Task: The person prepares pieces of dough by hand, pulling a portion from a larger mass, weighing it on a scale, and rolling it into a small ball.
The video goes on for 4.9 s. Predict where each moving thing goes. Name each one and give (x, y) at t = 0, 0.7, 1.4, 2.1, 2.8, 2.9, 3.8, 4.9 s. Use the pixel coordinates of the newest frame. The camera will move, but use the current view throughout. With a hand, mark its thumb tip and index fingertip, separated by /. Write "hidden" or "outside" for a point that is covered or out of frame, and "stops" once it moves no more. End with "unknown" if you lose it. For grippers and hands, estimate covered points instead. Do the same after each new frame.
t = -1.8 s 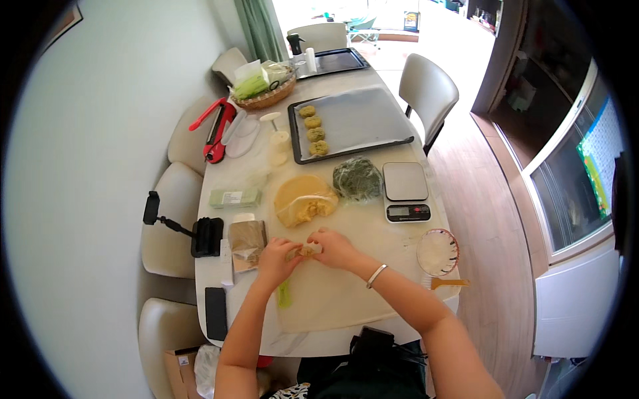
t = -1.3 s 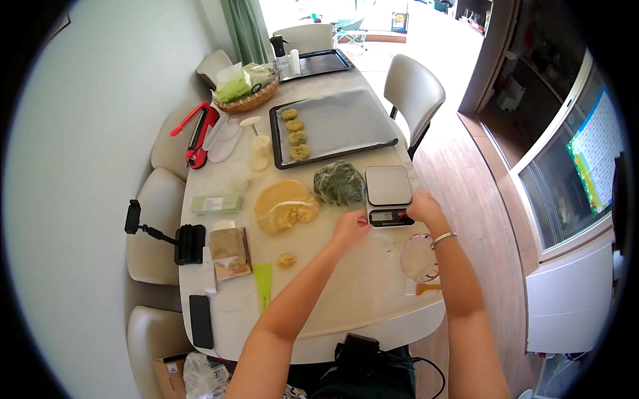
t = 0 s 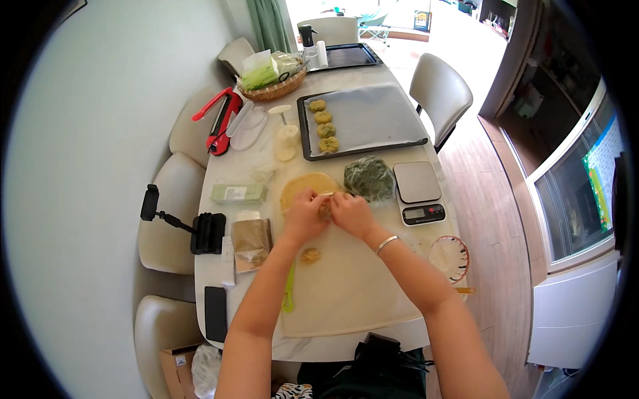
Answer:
small yellow dough piece: hidden hidden hidden (332, 206) (398, 187) (410, 178) (418, 178) (417, 180)
left hand: (326, 216)/(327, 199) (325, 214)/(330, 198) (325, 213)/(326, 194) (322, 211)/(326, 198) (394, 196)/(394, 172) (404, 189)/(407, 171) (405, 183)/(406, 170) (347, 248)/(351, 226)
right hand: (335, 214)/(334, 202) (339, 208)/(336, 199) (333, 212)/(333, 201) (339, 215)/(335, 201) (398, 181)/(391, 178) (411, 178)/(405, 174) (413, 182)/(414, 177) (350, 242)/(353, 227)

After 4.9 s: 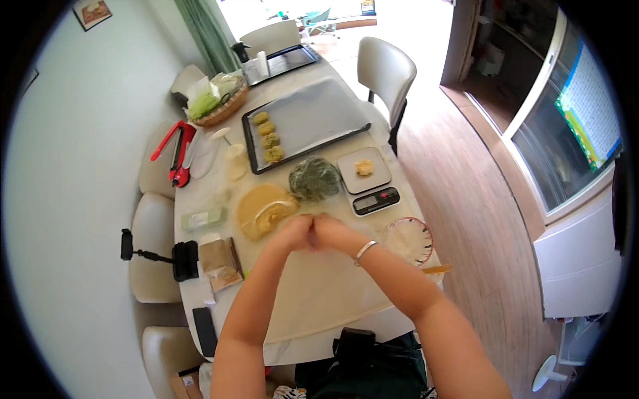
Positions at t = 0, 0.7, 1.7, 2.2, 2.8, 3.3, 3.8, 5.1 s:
left hand: (316, 248)/(316, 226) (272, 230)/(265, 214) (282, 224)/(274, 207) (363, 164)/(363, 159) (344, 190)/(345, 185) (318, 239)/(317, 229) (322, 240)/(317, 228) (361, 187)/(361, 166)
right hand: (318, 242)/(319, 226) (280, 230)/(271, 216) (285, 201)/(289, 196) (368, 158)/(368, 158) (349, 186)/(352, 185) (322, 232)/(323, 225) (324, 229)/(324, 228) (368, 172)/(363, 157)

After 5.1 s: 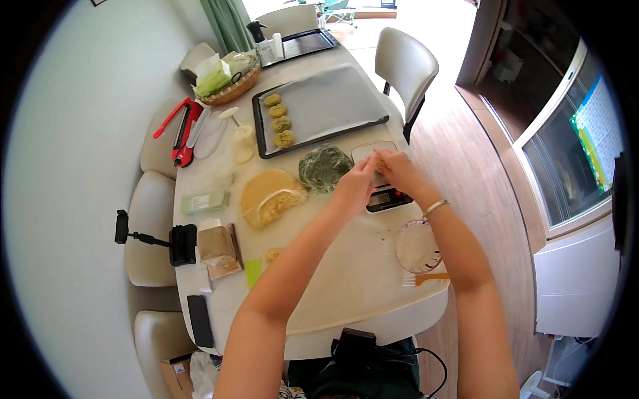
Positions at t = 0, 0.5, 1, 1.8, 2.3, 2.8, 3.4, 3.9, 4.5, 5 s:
small yellow dough piece: (377, 164) (310, 194) (304, 242) stops
small yellow dough piece: hidden hidden hidden hidden hidden hidden hidden (298, 189) (347, 166) (394, 144)
left hand: (374, 183)/(376, 160) (310, 204)/(307, 185) (293, 248)/(286, 228) (272, 218)/(263, 195) (269, 215)/(265, 190) (269, 216)/(265, 191) (269, 212)/(264, 194) (281, 211)/(271, 183) (349, 183)/(349, 162) (392, 150)/(397, 128)
right hand: (381, 167)/(377, 151) (309, 200)/(308, 190) (310, 239)/(307, 227) (282, 214)/(271, 205) (276, 204)/(275, 200) (284, 204)/(276, 199) (290, 207)/(282, 200) (303, 184)/(302, 179) (355, 172)/(348, 166) (398, 138)/(389, 139)

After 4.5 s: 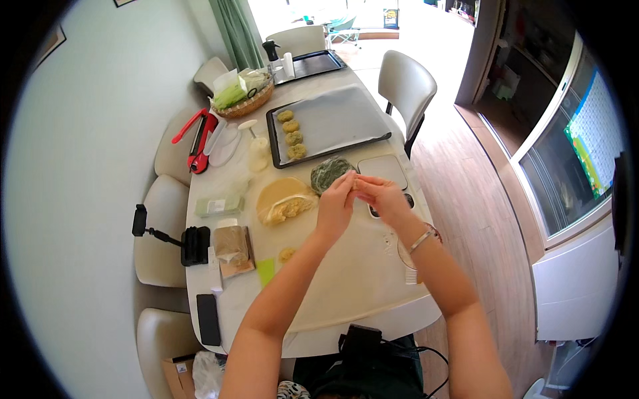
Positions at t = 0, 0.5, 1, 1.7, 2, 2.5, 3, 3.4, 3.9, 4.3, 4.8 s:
small yellow dough piece: (353, 175) (394, 155) (387, 172) stops
left hand: (354, 190)/(354, 172) (393, 161)/(396, 142) (384, 178)/(385, 165) (350, 206)/(350, 198) (338, 243)/(335, 232) (337, 237)/(334, 231) (294, 230)/(293, 216) (287, 222)/(284, 210) (282, 221)/(279, 218) (273, 211)/(270, 206) (379, 162)/(374, 159)
right hand: (360, 181)/(354, 176) (397, 151)/(390, 152) (382, 166)/(384, 166) (356, 206)/(360, 203) (339, 238)/(340, 230) (340, 241)/(341, 230) (328, 231)/(327, 220) (295, 217)/(292, 206) (297, 218)/(297, 211) (299, 218)/(300, 204) (378, 170)/(378, 163)

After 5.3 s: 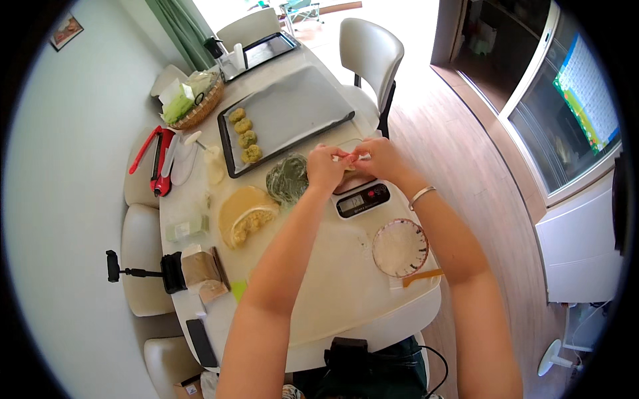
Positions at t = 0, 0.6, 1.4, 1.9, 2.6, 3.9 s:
left hand: (353, 156)/(346, 153) (304, 241)/(307, 233) (310, 244)/(312, 237) (267, 227)/(259, 223) (278, 204)/(278, 202) (345, 154)/(343, 153)
right hand: (353, 164)/(357, 158) (320, 247)/(317, 238) (324, 250)/(319, 242) (283, 220)/(281, 219) (279, 209)/(275, 199) (353, 158)/(351, 153)

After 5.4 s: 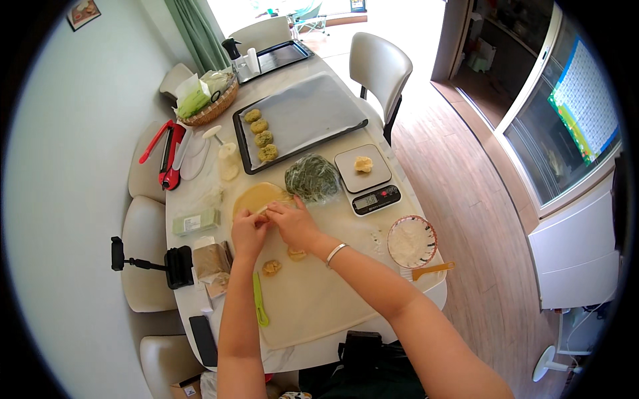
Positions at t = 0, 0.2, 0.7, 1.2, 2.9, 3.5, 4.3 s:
small yellow dough piece: (363, 165) (363, 165) (363, 166) (364, 168) (323, 181) (327, 205) (330, 229)
left hand: (268, 224)/(265, 221) (269, 218)/(266, 216) (326, 178)/(330, 176) (360, 174)/(361, 158) (331, 195)/(328, 178) (315, 239)/(307, 226) (256, 227)/(253, 227)
right hand: (281, 224)/(269, 212) (279, 219)/(273, 209) (334, 178)/(332, 174) (368, 163)/(363, 157) (326, 182)/(324, 179) (318, 228)/(326, 221) (272, 229)/(264, 224)

